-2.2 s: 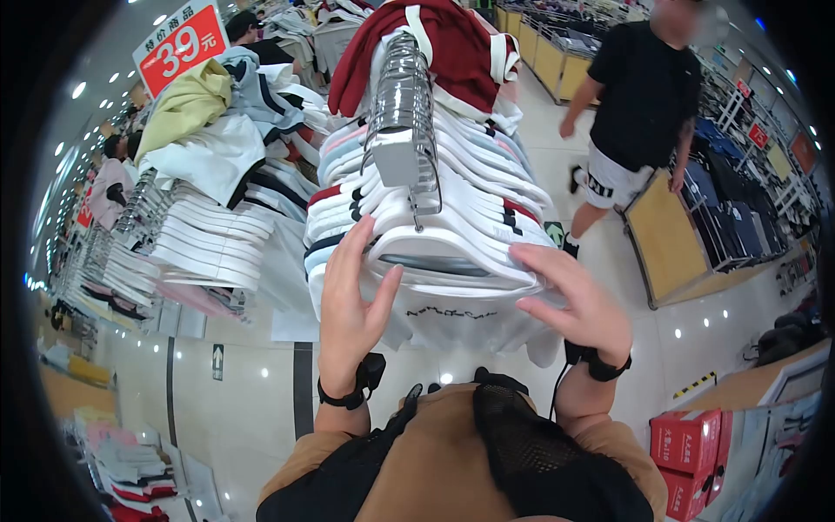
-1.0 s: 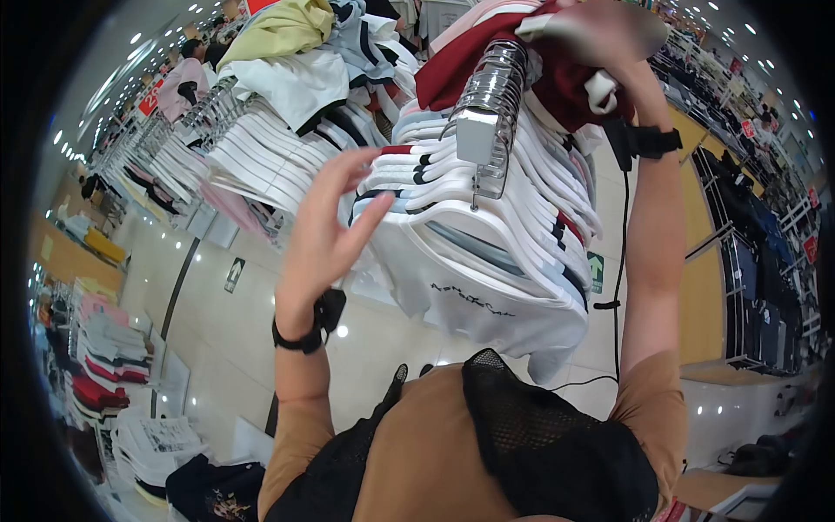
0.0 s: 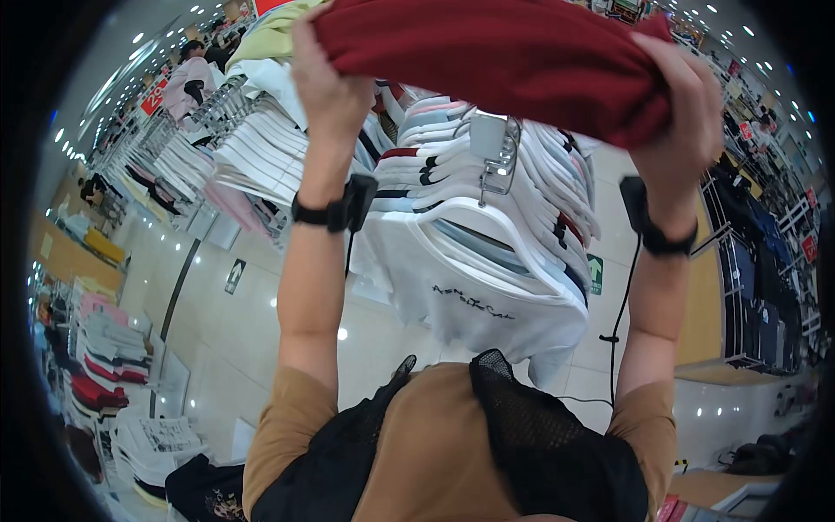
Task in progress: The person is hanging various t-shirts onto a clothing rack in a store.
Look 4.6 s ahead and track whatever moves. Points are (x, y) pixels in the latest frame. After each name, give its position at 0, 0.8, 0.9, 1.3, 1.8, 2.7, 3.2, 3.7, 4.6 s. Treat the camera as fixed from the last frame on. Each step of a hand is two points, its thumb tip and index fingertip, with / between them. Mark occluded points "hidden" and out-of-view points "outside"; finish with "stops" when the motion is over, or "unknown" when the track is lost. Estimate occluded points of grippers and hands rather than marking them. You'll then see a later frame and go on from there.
dark red t-shirt with white trim: (496, 63) (338, 334) (334, 335) (350, 320) (365, 319) (363, 303) (376, 332) (379, 354) (382, 351)
left hand: (382, 26)/outside (281, 286)/(255, 282) (306, 294)/(281, 285) (299, 278)/(284, 261) (378, 337)/(363, 288) (319, 276)/(313, 264) (362, 301)/(359, 275) (376, 334)/(380, 320) (378, 334)/(393, 321)
right hand: (609, 54)/(628, 19) (421, 352)/(403, 321) (411, 347)/(394, 318) (406, 325)/(397, 300) (372, 289)/(374, 272) (391, 288)/(380, 283) (370, 313)/(363, 304) (376, 343)/(354, 332) (385, 371)/(364, 370)

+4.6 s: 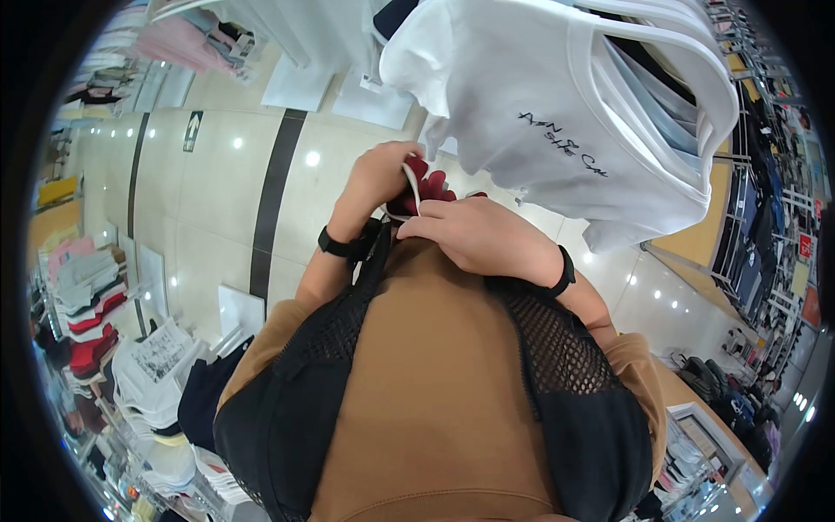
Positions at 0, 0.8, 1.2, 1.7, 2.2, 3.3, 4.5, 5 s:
dark red t-shirt with white trim: (420, 193) (389, 148) (430, 148) (470, 160) (488, 175) (412, 164) (507, 188) (498, 213)
white plastic hanger: hidden hidden (710, 44) (690, 33) (733, 50) (620, 229) (489, 150) (535, 180)
left hand: (406, 167)/(425, 149) (339, 90)/(335, 75) (382, 101)/(379, 82) (428, 115)/(421, 95) (455, 127)/(444, 109) (367, 124)/(362, 132) (498, 167)/(482, 119) (513, 190)/(471, 160)
right hand: (444, 231)/(413, 230) (601, 273)/(585, 227) (727, 125)/(724, 102) (705, 90)/(693, 75) (744, 110)/(732, 93) (669, 258)/(673, 248) (530, 189)/(532, 178) (570, 194)/(543, 203)

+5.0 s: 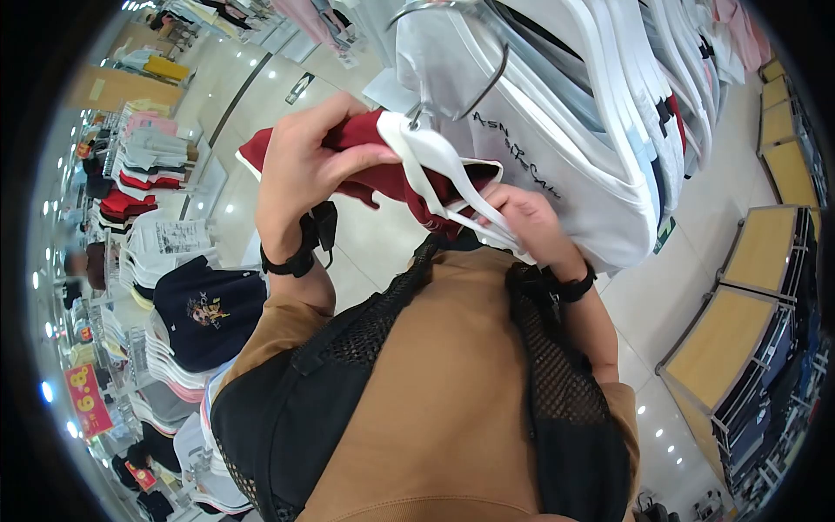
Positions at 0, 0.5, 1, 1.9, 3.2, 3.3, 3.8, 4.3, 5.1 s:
dark red t-shirt with white trim: (378, 163) (372, 173) (346, 151) (388, 159) (433, 191) (447, 199) (487, 231) (521, 226) (508, 147)
white plastic hanger: (437, 157) (349, 114) (328, 105) (361, 103) (427, 163) (445, 178) (507, 202) (560, 200) (584, 15)
left hand: (394, 147)/(364, 116) (292, 111)/(283, 104) (294, 107)/(291, 104) (328, 103)/(318, 95) (376, 119)/(365, 104) (387, 113)/(377, 103) (520, 41)/outside (587, 3)/outside outside
right hand: (496, 197)/(475, 206) (443, 174)/(437, 154) (377, 155)/(387, 146) (362, 138)/(362, 132) (414, 159)/(435, 155) (431, 173)/(455, 170) (518, 212)/(538, 222) (571, 211)/(589, 225) outside/(642, 30)

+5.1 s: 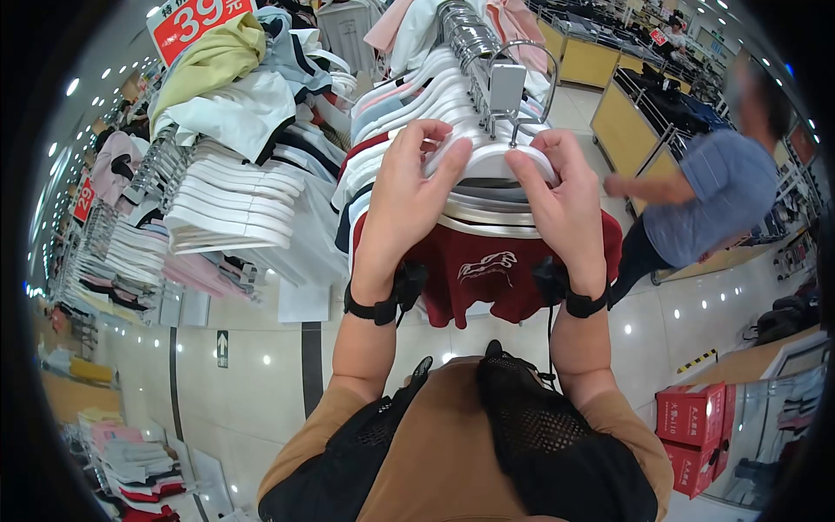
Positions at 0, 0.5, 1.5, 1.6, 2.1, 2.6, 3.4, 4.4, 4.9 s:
white plastic hanger: (498, 163) (489, 178) (490, 191) stops
pink shirt: (515, 26) (515, 26) (515, 26) (515, 26) (502, 24) (514, 30) (516, 31) (515, 71) (520, 40)
left hand: (462, 142)/(446, 131) (502, 172)/(459, 122) (478, 174)/(440, 135) (487, 177)/(449, 130) (437, 131)/(408, 106) (393, 79)/(386, 40) (394, 46)/(393, 27) (410, 128)/(378, 112) (392, 88)/(365, 79)
right hand: (510, 152)/(532, 149) (501, 180)/(515, 160) (578, 145)/(570, 100) (557, 92)/(551, 53) (499, 5)/(494, 0) outside outside (505, 11)/(490, 7) outside

